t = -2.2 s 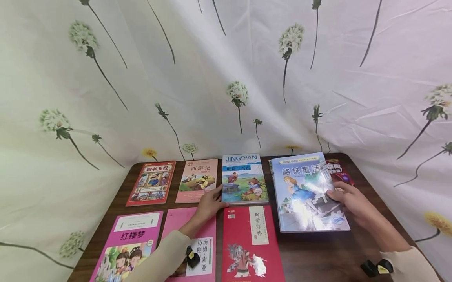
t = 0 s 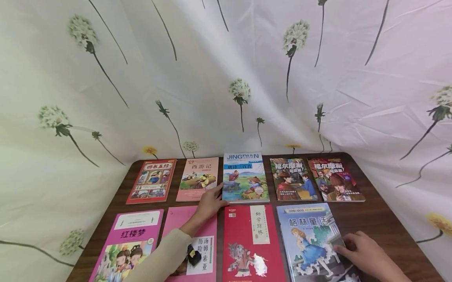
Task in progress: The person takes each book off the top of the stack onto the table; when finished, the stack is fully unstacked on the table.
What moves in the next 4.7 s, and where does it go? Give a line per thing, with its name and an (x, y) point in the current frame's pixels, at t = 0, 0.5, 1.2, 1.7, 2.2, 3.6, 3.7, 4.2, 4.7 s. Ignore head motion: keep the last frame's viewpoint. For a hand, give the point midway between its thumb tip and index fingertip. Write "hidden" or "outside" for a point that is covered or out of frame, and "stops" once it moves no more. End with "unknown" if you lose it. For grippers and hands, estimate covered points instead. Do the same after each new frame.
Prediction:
JINGDIAN Tang poems book: (245, 176) (245, 176) (245, 176) (245, 176) (245, 176) (247, 177) (248, 177) (257, 175) (264, 174)
right hand: (328, 246) (322, 244) (323, 239) (301, 204) (273, 178) (251, 177) (251, 177) (257, 167) (263, 163)

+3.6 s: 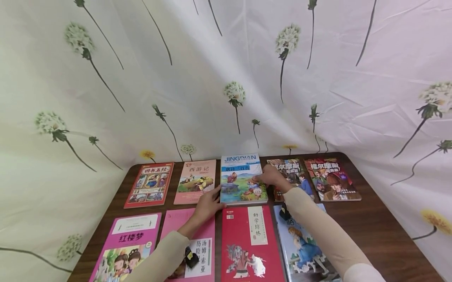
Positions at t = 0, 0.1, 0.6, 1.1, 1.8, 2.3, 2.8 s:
JINGDIAN Tang poems book: (243, 178) (243, 178) (252, 175) (259, 174) (269, 171) (282, 168) (303, 168)
right hand: (248, 178) (248, 179) (254, 168) (260, 164) (272, 161) (288, 157) (307, 157)

